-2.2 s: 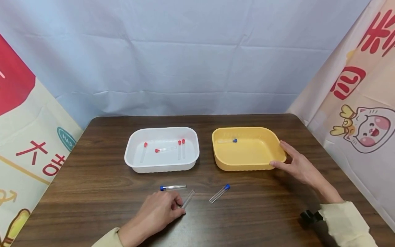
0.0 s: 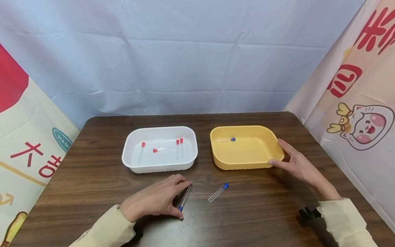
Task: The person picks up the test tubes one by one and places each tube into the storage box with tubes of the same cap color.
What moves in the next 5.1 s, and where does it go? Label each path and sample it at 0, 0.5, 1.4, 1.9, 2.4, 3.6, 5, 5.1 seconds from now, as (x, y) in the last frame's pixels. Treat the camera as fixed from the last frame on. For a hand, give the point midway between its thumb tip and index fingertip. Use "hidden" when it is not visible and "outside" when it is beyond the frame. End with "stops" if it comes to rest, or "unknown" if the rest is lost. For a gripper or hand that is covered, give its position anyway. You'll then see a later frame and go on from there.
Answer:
clear test tube with blue cap: (185, 198) (186, 198) (186, 199) (190, 198) (202, 191) (224, 159) (244, 144) (245, 144)
left hand: (192, 199) (193, 200) (193, 201) (197, 201) (209, 194) (232, 162) (251, 146) (251, 145)

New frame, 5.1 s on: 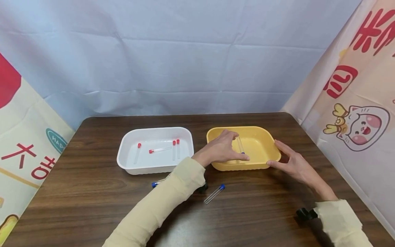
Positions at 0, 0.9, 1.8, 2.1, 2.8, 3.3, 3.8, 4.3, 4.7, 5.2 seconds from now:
left hand: (248, 146) (251, 148) (250, 147) (250, 146) (250, 139) (243, 141) (226, 142) (214, 147) (204, 154) (191, 161)

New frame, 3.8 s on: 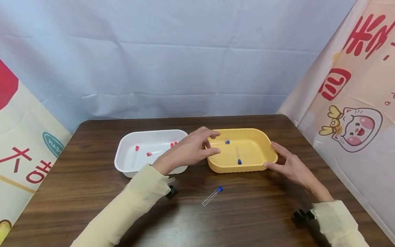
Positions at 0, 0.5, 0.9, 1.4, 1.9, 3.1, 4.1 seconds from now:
clear test tube with blue cap: (168, 181) (168, 181) (168, 181) (168, 181) (168, 181) (162, 184) (167, 192)
left hand: (224, 144) (211, 149) (202, 156) (189, 163) (177, 172) (165, 186) (169, 193)

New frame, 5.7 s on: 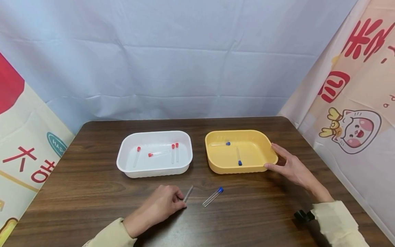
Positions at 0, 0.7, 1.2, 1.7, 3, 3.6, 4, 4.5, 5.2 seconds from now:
left hand: (189, 203) (190, 203) (191, 202) (192, 202) (197, 197) stops

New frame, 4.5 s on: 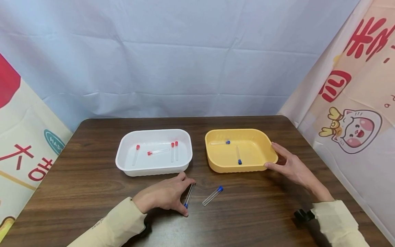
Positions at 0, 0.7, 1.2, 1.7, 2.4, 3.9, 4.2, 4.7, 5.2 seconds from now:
clear test tube with blue cap: (189, 196) (191, 196) (197, 194) (203, 185) (211, 171) (226, 148) (229, 146) (232, 146) (232, 145)
left hand: (197, 198) (198, 198) (203, 197) (210, 188) (219, 175) (233, 150) (236, 148) (240, 147) (240, 146)

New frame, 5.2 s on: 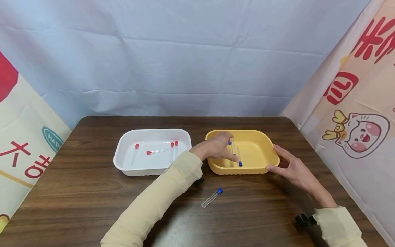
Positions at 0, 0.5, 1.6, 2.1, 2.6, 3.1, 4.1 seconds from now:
clear test tube with blue cap: (233, 148) (233, 149) (229, 157) stops
left hand: (241, 147) (241, 150) (241, 148) (238, 146) (235, 148) (229, 154) (220, 183)

